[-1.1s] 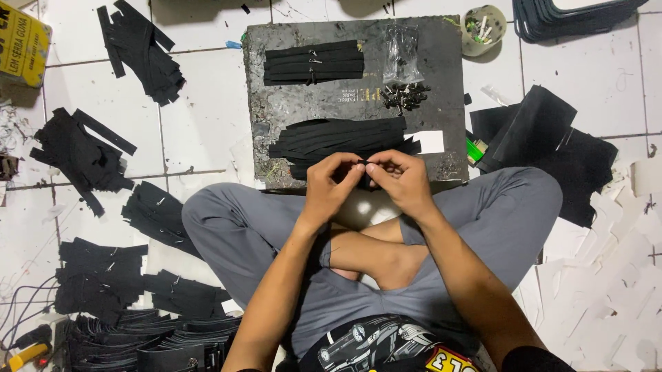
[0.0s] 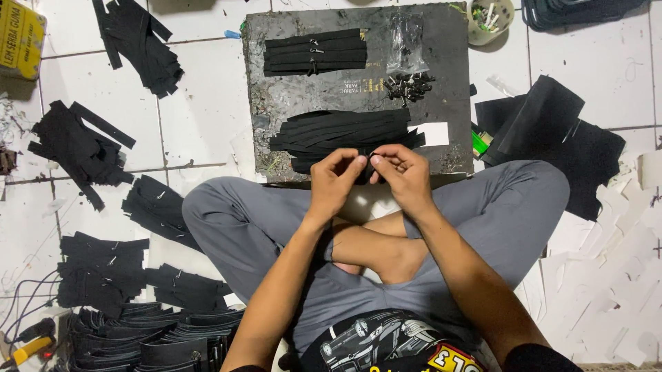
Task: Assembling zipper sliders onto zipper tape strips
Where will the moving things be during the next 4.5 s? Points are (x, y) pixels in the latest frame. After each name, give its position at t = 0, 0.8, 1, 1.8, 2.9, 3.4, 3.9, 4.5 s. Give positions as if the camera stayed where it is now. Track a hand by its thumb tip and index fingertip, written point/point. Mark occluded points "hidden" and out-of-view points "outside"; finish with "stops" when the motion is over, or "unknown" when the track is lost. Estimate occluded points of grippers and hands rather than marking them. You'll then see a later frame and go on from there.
small metal zipper slider: hidden hidden hidden (390, 159) (376, 154) stops
right hand: (376, 159)/(374, 153) (395, 107)/(398, 102) (387, 102)/(396, 100) (405, 148)/(399, 145) (383, 154)/(382, 149) (377, 158)/(378, 152) stops

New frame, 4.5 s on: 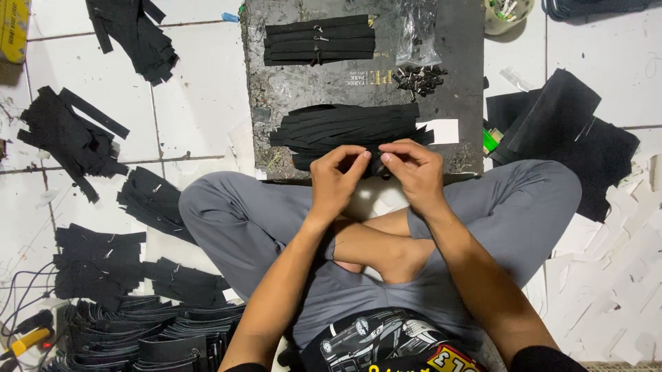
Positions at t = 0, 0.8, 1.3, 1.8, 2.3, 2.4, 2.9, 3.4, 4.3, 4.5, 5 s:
left hand: (366, 155)/(366, 153) (370, 159)/(370, 158) (370, 163)/(371, 157) (373, 165)/(375, 161) (368, 161)/(369, 156) (366, 159)/(366, 155) (372, 162)/(372, 158) stops

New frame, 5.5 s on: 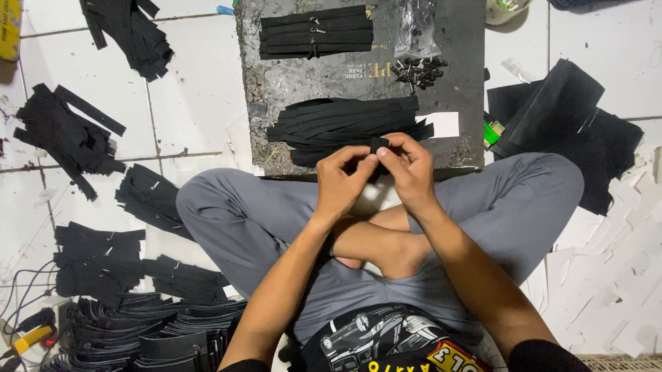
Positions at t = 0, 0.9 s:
left hand: (371, 156)/(373, 153) (353, 143)/(353, 146)
right hand: (380, 153)/(380, 151) (373, 165)/(370, 144)

